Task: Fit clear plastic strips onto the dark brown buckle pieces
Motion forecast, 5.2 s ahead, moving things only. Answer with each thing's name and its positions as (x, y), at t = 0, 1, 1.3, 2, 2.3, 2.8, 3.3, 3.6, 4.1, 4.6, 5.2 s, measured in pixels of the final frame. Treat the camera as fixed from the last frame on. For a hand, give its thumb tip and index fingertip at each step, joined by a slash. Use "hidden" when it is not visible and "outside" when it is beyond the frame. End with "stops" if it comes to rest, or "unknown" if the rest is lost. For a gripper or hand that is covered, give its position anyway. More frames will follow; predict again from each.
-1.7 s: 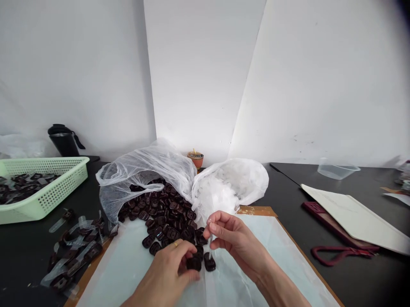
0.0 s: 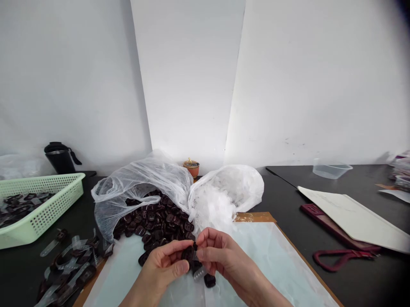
dark brown buckle: (190, 253) (185, 254) (182, 255) (183, 253) (186, 262) (185, 257) (188, 257) (192, 259) (194, 259) (194, 253) (192, 254)
clear plastic strip: (197, 258) (191, 259) (187, 256) (187, 258) (189, 252) (188, 259) (190, 261) (191, 261) (192, 262) (187, 257) (180, 251)
left hand: (189, 260)/(192, 242) (190, 262)/(193, 242) (189, 263)/(193, 243) (186, 251)/(193, 242) (187, 251)/(195, 244) (186, 251)/(194, 239) (189, 257)/(191, 246) (191, 259)/(194, 250) (193, 266)/(195, 252) (191, 257)/(195, 253) (178, 241)/(173, 247)
right hand: (197, 255)/(199, 245) (194, 257)/(195, 244) (190, 250)/(190, 248) (185, 254)/(190, 255) (193, 244)/(194, 251) (189, 244)/(191, 247) (191, 253)/(192, 251) (193, 260)/(197, 239) (197, 261)/(198, 241) (195, 260)/(195, 242) (192, 260)/(185, 252)

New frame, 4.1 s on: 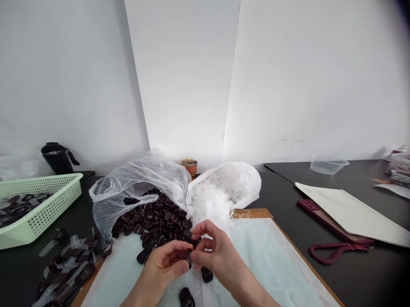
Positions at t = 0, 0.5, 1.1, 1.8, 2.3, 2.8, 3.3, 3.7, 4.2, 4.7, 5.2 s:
dark brown buckle: (190, 255) (190, 249) (189, 250) (140, 217) (54, 241) stops
clear plastic strip: (188, 258) (183, 253) (178, 247) (150, 212) (62, 232) stops
dark brown buckle: (186, 298) (186, 298) (186, 298) (186, 298) (186, 298) (186, 298) (186, 298) (185, 302) (174, 250) (174, 247) (181, 255)
clear plastic strip: hidden hidden hidden hidden (199, 246) (186, 248) (189, 252) (193, 260) (187, 245) (186, 245) (186, 256)
left hand: (190, 262)/(192, 248) (188, 253)/(192, 250) (175, 238)/(170, 244) (135, 216)/(137, 217) (178, 237)/(178, 241) (189, 254)/(189, 248) (189, 259)/(187, 261) outside/(197, 279) (175, 248)/(181, 241) (173, 246)/(178, 236) (180, 261)/(185, 246)
right hand: (194, 257)/(195, 238) (192, 256)/(192, 239) (189, 256)/(182, 248) (207, 227)/(204, 231) (205, 245)/(202, 250) (191, 236)/(194, 243) (187, 238)/(185, 233) (194, 232)/(189, 239) (197, 232)/(195, 242) (188, 245)/(188, 256) (193, 259)/(193, 267)

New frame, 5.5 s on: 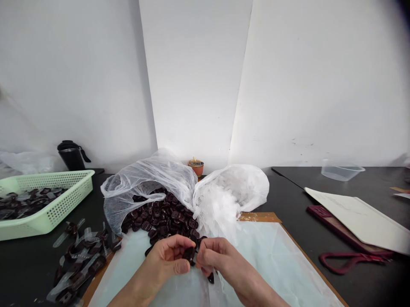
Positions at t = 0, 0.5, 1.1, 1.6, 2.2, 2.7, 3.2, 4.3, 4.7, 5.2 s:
dark brown buckle: (189, 254) (188, 253) (188, 252) (191, 251) (193, 253) (193, 256) (192, 258) (192, 256) (187, 247) (185, 244)
clear plastic strip: (196, 257) (195, 258) (195, 257) (194, 251) hidden hidden (197, 251) (193, 248) (191, 247) (193, 243)
left hand: (194, 265)/(194, 246) (193, 266)/(193, 245) (192, 261)/(195, 244) (189, 248)/(194, 241) (193, 244)/(192, 261) (195, 247)/(192, 266) (195, 248)/(192, 268) (193, 245)/(194, 255) (185, 239)/(184, 242) (181, 240)/(183, 238)
right hand: (203, 260)/(201, 268) (200, 260)/(198, 266) (201, 258)/(198, 263) (199, 253)/(199, 259) (200, 256)/(190, 252) (200, 259)/(196, 260) (199, 240)/(200, 253) (195, 244)/(197, 248) (198, 250)/(190, 249) (199, 244)/(193, 248)

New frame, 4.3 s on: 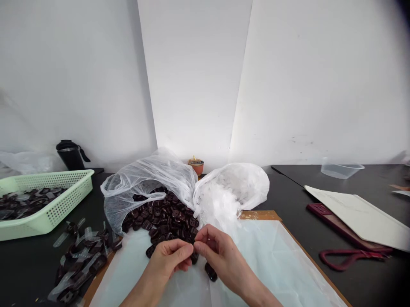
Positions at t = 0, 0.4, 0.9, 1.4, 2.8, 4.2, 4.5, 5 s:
dark brown buckle: (193, 255) (188, 245) (186, 242) (187, 240) (190, 242) (191, 245) (190, 250) (192, 252)
clear plastic strip: (194, 246) (192, 245) (194, 241) (193, 241) (191, 235) hidden hidden hidden
left hand: (194, 244)/(195, 253) (186, 237)/(185, 241) (181, 239)/(184, 237) (181, 239)/(185, 234) (190, 244)/(188, 235) (190, 245)/(188, 248) (189, 246)/(188, 253) (187, 246)/(188, 255)
right hand: (196, 243)/(198, 247) (199, 249)/(191, 248) (200, 243)/(194, 246) (197, 239)/(198, 246) (192, 247)/(197, 255) (195, 251)/(195, 259) (194, 260)/(190, 252) (198, 263)/(189, 253)

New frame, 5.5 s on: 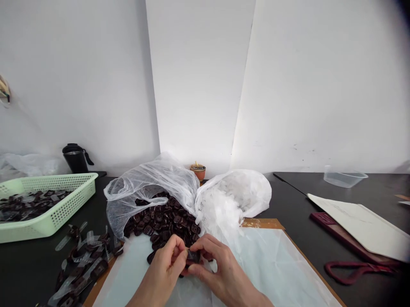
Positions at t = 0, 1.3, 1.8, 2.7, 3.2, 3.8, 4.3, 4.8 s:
clear plastic strip: (188, 257) (197, 249) (198, 252) (204, 260) hidden hidden hidden hidden
left hand: (188, 248)/(186, 259) (193, 248)/(196, 242) (194, 253)/(197, 244) (200, 265)/(202, 252) (199, 262)/(201, 248) (200, 263)/(203, 248) (198, 257)/(203, 251) (195, 262)/(194, 261)
right hand: (196, 266)/(190, 257) (199, 245)/(200, 253) (199, 248)/(197, 252) (205, 262)/(203, 247) (204, 257)/(202, 247) (202, 257)/(203, 246) (202, 257)/(204, 247) (204, 262)/(199, 256)

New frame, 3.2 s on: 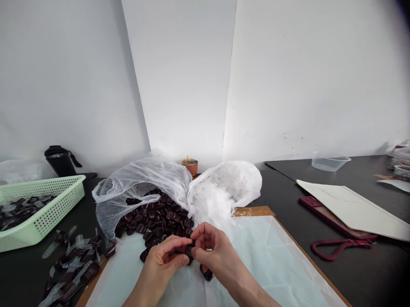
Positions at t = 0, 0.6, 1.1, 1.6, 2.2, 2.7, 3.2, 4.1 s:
dark brown buckle: (190, 252) (190, 251) (189, 251) (187, 254) (186, 255) (189, 250) (185, 249) (87, 222)
clear plastic strip: hidden hidden hidden hidden (182, 255) (177, 246) (174, 244) (77, 222)
left hand: (190, 256)/(193, 242) (191, 257)/(195, 241) (189, 250)/(194, 244) (187, 255)/(186, 254) (180, 253)/(175, 248) (171, 241)/(161, 242) (184, 240)/(182, 241) (167, 230)/(167, 228)
right hand: (195, 250)/(193, 240) (193, 251)/(195, 239) (193, 250)/(195, 240) (196, 255)/(191, 250) (189, 264)/(180, 252) (194, 257)/(188, 249) (187, 255)/(185, 245) (207, 225)/(208, 232)

